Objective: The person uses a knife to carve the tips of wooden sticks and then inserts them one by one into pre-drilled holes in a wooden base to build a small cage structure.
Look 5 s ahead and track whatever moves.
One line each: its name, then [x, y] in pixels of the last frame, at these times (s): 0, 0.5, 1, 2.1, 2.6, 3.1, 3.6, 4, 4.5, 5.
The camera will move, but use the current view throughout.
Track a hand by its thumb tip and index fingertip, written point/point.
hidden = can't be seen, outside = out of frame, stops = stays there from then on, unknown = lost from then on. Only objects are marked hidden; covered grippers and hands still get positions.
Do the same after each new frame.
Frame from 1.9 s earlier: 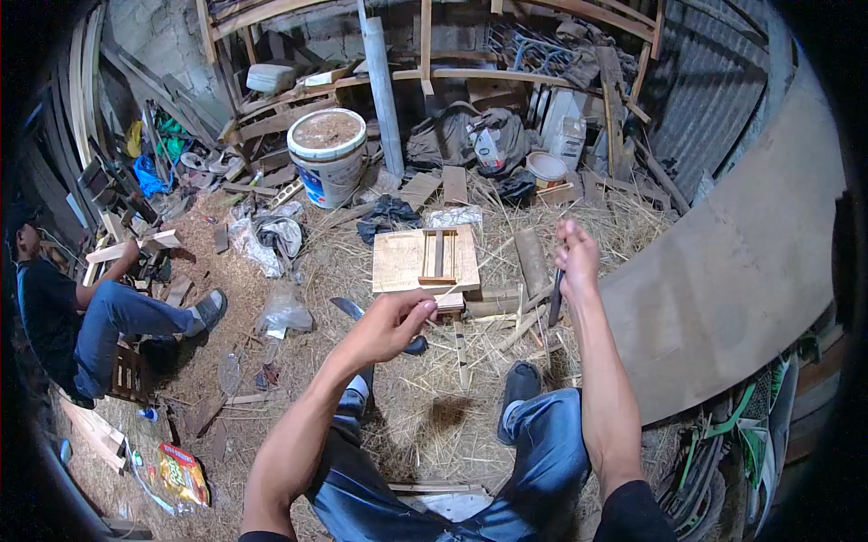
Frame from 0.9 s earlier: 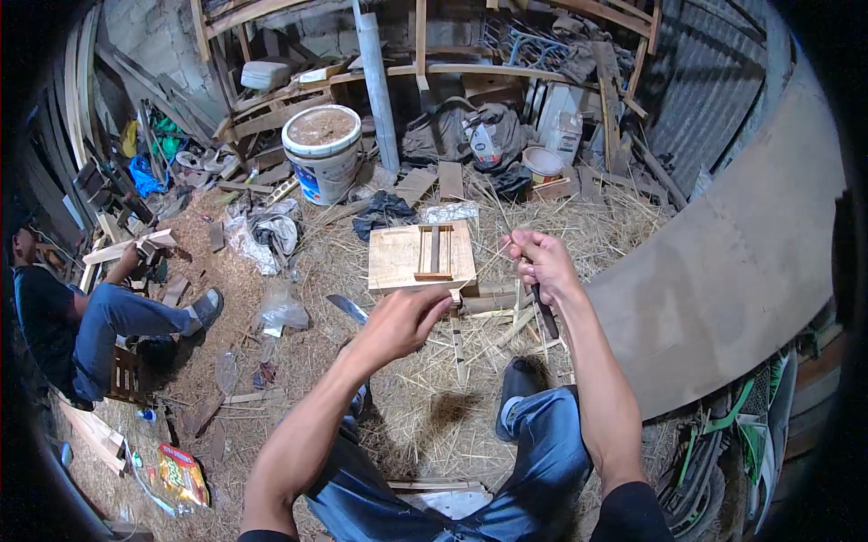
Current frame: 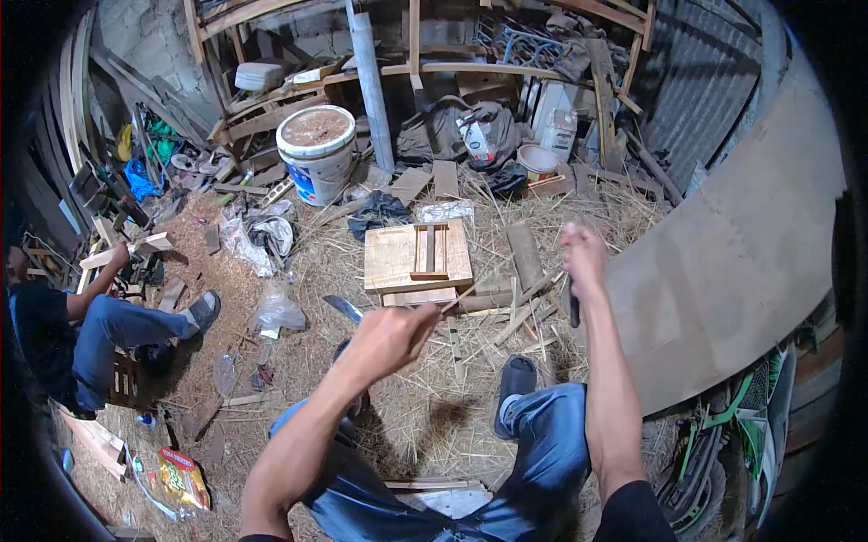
small knife with dark handle: [572, 275] [491, 299] [473, 268] [455, 235] [456, 251] stops
thin wooden stick: [475, 285] [453, 276] [448, 279] hidden [443, 252] [551, 180] [496, 206] [478, 212] [476, 215] [518, 217]
small wooden cage frame: [430, 252] [430, 252] [430, 252] [431, 240] [424, 221] [367, 244] [434, 254] [426, 271] [423, 286] [421, 283]
left hand: [431, 328]/[431, 320] [427, 295]/[421, 295] [429, 273]/[429, 275] [439, 262]/[434, 261] [435, 251]/[423, 253] [410, 257]/[378, 269] [430, 289]/[419, 247] [424, 291]/[416, 251] [456, 311]/[440, 263] [457, 314]/[439, 263]
right hand: [569, 222]/[561, 233] [483, 250]/[466, 266] [479, 246]/[479, 258] [459, 244]/[458, 231] [465, 206]/[454, 195] [559, 158]/[556, 162] [480, 231]/[478, 238] [456, 283]/[456, 285] [465, 282]/[464, 284] [487, 252]/[482, 254]

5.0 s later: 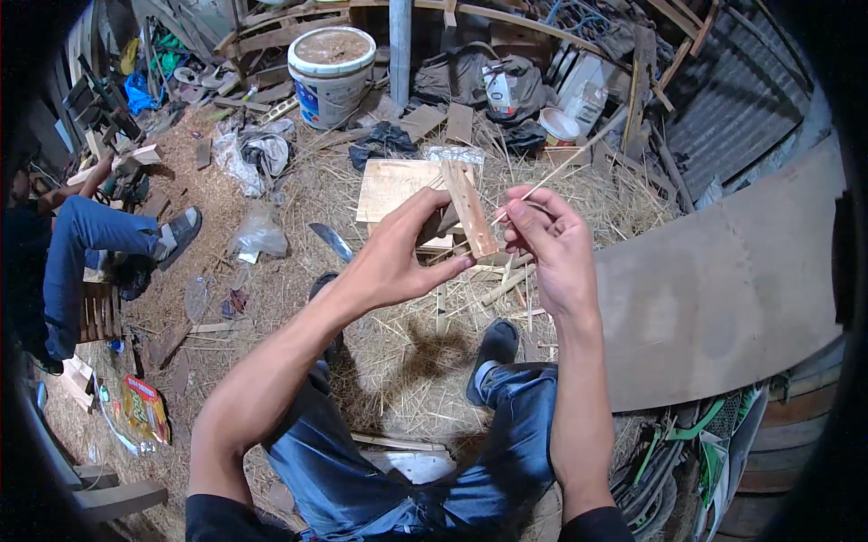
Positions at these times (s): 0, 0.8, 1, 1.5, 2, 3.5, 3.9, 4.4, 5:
thin wooden stick: [559, 169] [572, 176] [575, 178] [590, 183] [539, 200] [522, 113] [491, 112] [534, 129] [591, 158]
small wooden cage frame: [442, 220] [431, 213] [430, 213] [427, 217] [431, 217] [425, 198] [440, 226] [433, 232] [417, 262]
left hand: [464, 265]/[454, 203] [460, 259]/[443, 205] [463, 261]/[446, 203] [455, 259]/[447, 205] [449, 251]/[438, 197] [383, 173]/[415, 214] [417, 233]/[419, 200] [443, 236]/[431, 208] [433, 202]/[434, 206]
right hand: [516, 200]/[507, 202] [494, 213]/[496, 212] [498, 212]/[498, 213] [490, 217]/[493, 220] [489, 199]/[489, 205] [495, 198]/[484, 205] [499, 207]/[495, 211] [507, 197]/[499, 202] [521, 191]/[506, 197]

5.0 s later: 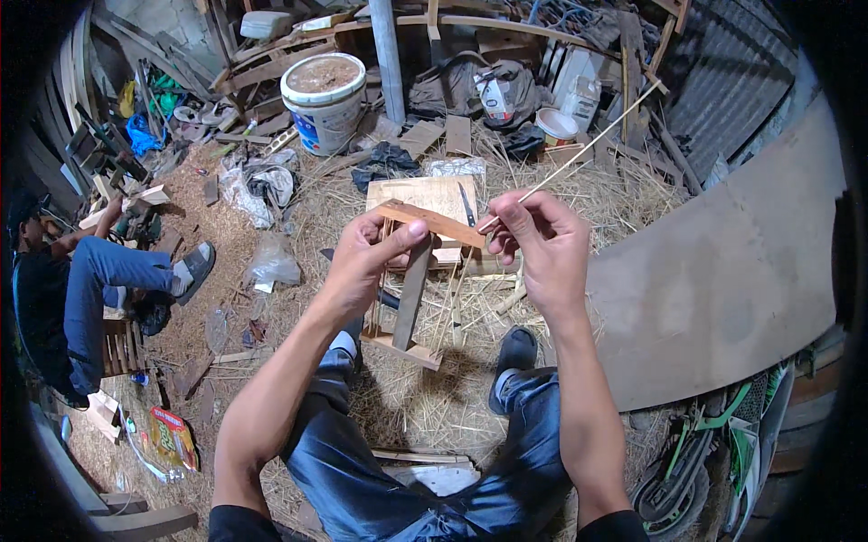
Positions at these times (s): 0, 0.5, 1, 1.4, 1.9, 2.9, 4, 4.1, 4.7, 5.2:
thin wooden stick: [572, 159] [568, 150] [553, 154] [553, 160] [549, 163] [539, 159] [547, 149] [548, 149] [563, 160] [480, 140]
small wooden cage frame: [414, 282] [417, 294] [431, 280] [431, 270] [429, 272] [421, 276] [416, 276] [416, 276] [414, 272] [409, 279]
left hand: [421, 222]/[426, 226] [419, 223]/[430, 234] [441, 259]/[422, 232] [444, 270]/[421, 231] [447, 271]/[421, 230] [445, 265]/[437, 228] [440, 264]/[434, 230] [440, 264]/[434, 230] [445, 265]/[432, 228] [441, 255]/[430, 236]
right hand: [504, 202]/[492, 209] [483, 214]/[482, 222] [485, 218]/[485, 225] [486, 221]/[489, 233] [482, 226]/[484, 233] [479, 223]/[479, 234] [471, 227]/[478, 233] [471, 227]/[478, 232] [470, 233]/[482, 241] [455, 231]/[465, 237]

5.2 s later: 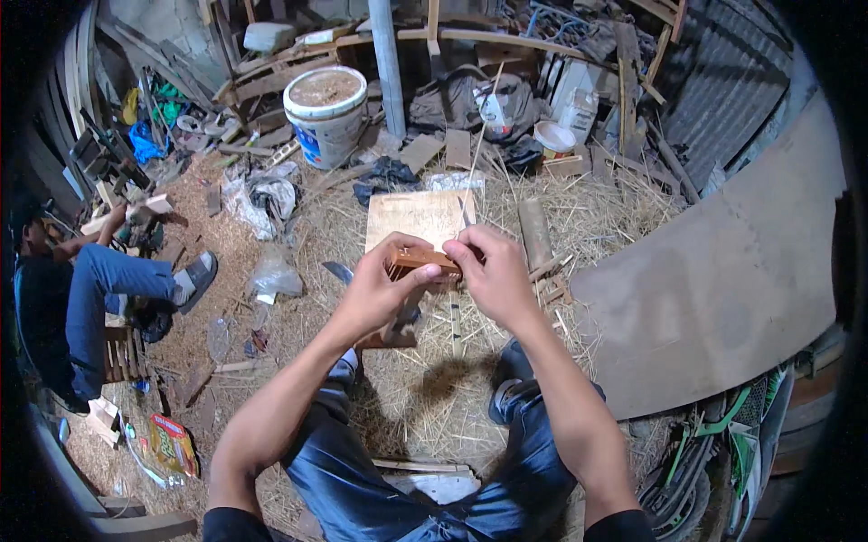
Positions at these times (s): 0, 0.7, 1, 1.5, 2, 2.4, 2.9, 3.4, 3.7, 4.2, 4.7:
small knife with dark handle: [464, 217] [464, 217] [464, 217] [464, 217] [464, 217] [472, 215] [506, 192] [465, 283] [451, 293] [469, 296] [463, 284]
thin wooden stick: [477, 156] [423, 258] [427, 253] [451, 252] [430, 256] [436, 243] [442, 245] [453, 248] [468, 249] [508, 226] [510, 223]
small wooden cage frame: [410, 291] [402, 226] stops
left hand: [440, 267]/[430, 249] [357, 226]/[370, 230] [389, 242]/[388, 248] [443, 243]/[442, 237] [418, 247]/[416, 250] [426, 236]/[423, 238] [421, 223]/[425, 223] [425, 258]/[429, 252] [443, 274]/[442, 264] [442, 274]/[440, 263] [436, 277]/[433, 266]
right hand: [453, 244]/[463, 250] [467, 253]/[468, 255] [475, 250]/[474, 251] [463, 250]/[464, 248] [465, 252]/[490, 241] [485, 228]/[487, 232] [513, 192]/[500, 188] [489, 245]/[473, 233] [470, 259]/[460, 247] [487, 244]/[485, 248] [485, 239]/[482, 245]

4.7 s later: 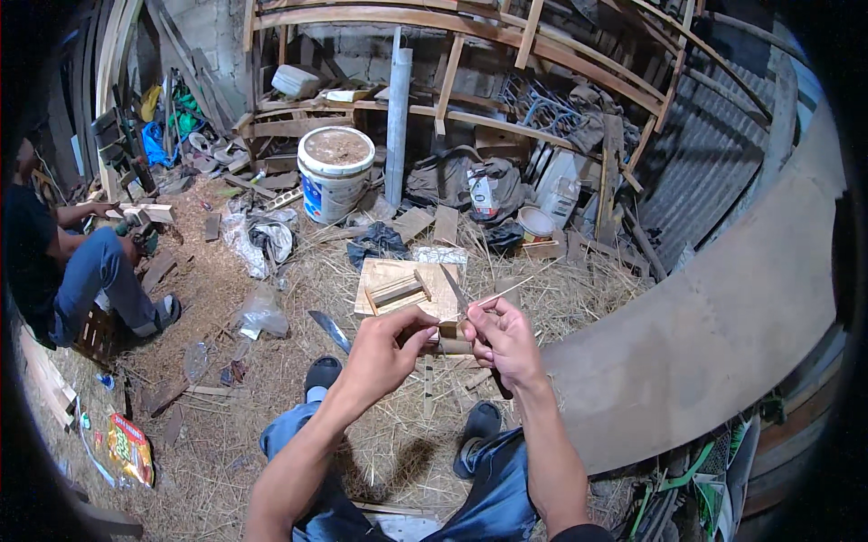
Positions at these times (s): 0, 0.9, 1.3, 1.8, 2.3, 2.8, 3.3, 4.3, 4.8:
small knife with dark handle: [475, 325] [478, 319] [495, 316] [564, 325] [469, 317] [498, 318] [514, 329] [467, 318] [501, 314]
thin wooden stick: [496, 295] [468, 294] [477, 306] [434, 286] [466, 296] [471, 307] [467, 301] [463, 290] [472, 304]
left hand: [435, 331]/[433, 323] [416, 321]/[414, 313] [421, 330]/[422, 320] [387, 311]/[385, 304] [417, 324]/[414, 316] [420, 331]/[420, 321] [414, 324]/[412, 317] [413, 319]/[409, 317] [421, 330]/[418, 327]
right hand: [476, 306]/[473, 311] [468, 308]/[461, 301] [475, 303]/[468, 313] [566, 282]/[553, 289] [452, 307]/[445, 306] [479, 303]/[474, 311] [491, 295]/[486, 301] [451, 308]/[443, 303] [478, 298]/[473, 306]

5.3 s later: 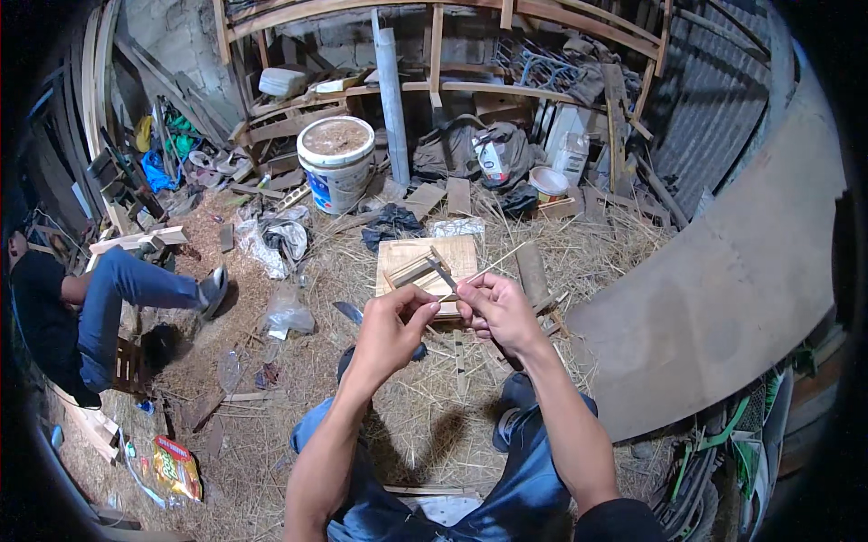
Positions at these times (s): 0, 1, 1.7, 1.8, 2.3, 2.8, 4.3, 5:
small knife with dark handle: [465, 298] [466, 297] [552, 292] [511, 297] [452, 307] [489, 301] [484, 300] [499, 298]
thin wooden stick: [480, 272] [481, 273] [437, 270] [434, 269] [481, 271] [486, 268] [478, 283] [475, 273]
left hand: [435, 307]/[431, 305] [433, 308]/[431, 309] [387, 301]/[384, 302] [391, 300]/[388, 301] [428, 305]/[423, 301] [438, 306]/[433, 300] [436, 307]/[431, 308] [430, 310]/[425, 311]
right hand: [467, 282]/[463, 288] [469, 281]/[467, 289] [548, 247]/[536, 250] [509, 255]/[495, 254] [453, 289]/[446, 294] [484, 268]/[476, 278] [483, 261]/[470, 271] [491, 263]/[478, 270]

